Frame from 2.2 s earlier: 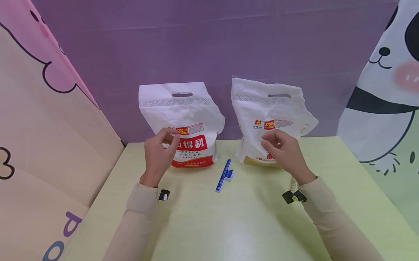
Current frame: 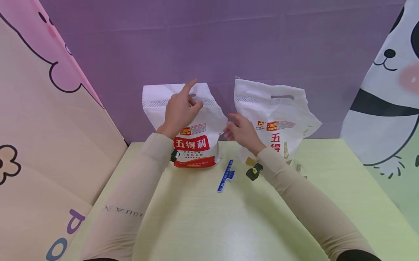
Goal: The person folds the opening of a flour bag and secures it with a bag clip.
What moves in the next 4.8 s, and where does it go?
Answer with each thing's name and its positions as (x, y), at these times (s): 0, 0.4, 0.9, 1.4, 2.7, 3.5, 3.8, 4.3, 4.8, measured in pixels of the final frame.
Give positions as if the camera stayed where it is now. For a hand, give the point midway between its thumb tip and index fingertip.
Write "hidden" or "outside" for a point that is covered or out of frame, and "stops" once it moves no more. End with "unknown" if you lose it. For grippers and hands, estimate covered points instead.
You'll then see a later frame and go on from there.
right hand: (221, 119) (216, 119) (212, 121) (213, 120) (216, 113) (215, 116) stops

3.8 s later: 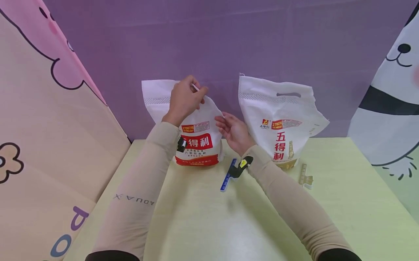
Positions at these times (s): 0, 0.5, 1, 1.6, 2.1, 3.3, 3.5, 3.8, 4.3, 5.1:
left hand: (198, 91) (196, 93) (195, 92) (194, 91) (193, 93) (194, 97) (196, 98) (197, 99) (197, 100) (196, 103)
right hand: (218, 114) (217, 115) (217, 115) (215, 117) (214, 119) (215, 121) (216, 121) (216, 121) (215, 117) (209, 115)

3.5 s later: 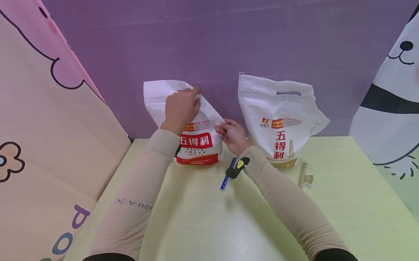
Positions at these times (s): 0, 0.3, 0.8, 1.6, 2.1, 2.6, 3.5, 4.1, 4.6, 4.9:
right hand: (216, 120) (216, 120) (215, 116) (208, 114) (210, 116) (214, 119) (217, 123) (218, 124) stops

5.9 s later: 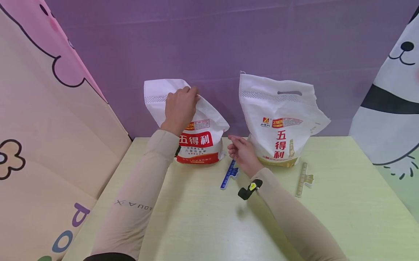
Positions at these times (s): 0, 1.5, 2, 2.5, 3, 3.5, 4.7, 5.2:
blue bag clip: (230, 173) (230, 173) (230, 173) (231, 174) (232, 174) (233, 174) (234, 166) (236, 161)
right hand: (224, 137) (231, 170) (230, 174) (231, 174) (231, 172) (232, 171) (233, 161) (235, 158)

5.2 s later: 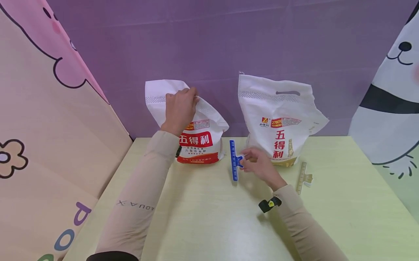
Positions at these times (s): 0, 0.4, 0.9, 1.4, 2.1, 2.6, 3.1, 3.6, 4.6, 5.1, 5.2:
blue bag clip: (235, 161) (234, 158) (235, 157) (232, 157) (232, 144) (230, 136) (228, 127) (225, 118) (223, 113) (221, 110) (220, 110)
right hand: (234, 158) (234, 156) (233, 154) (232, 155) (232, 143) (231, 134) (229, 125) (227, 117) (225, 110) (223, 106) (223, 106)

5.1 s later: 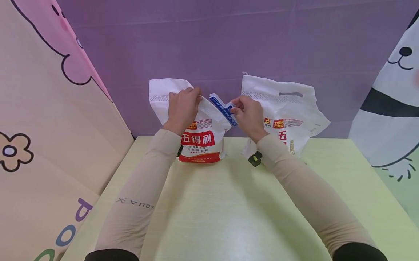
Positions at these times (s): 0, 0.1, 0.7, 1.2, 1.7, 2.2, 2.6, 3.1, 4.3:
blue bag clip: (224, 110) (223, 110) (222, 110) (220, 110) (219, 110) (218, 111) stops
right hand: (226, 106) (226, 106) (225, 105) (224, 105) (222, 105) (221, 106) (221, 108) stops

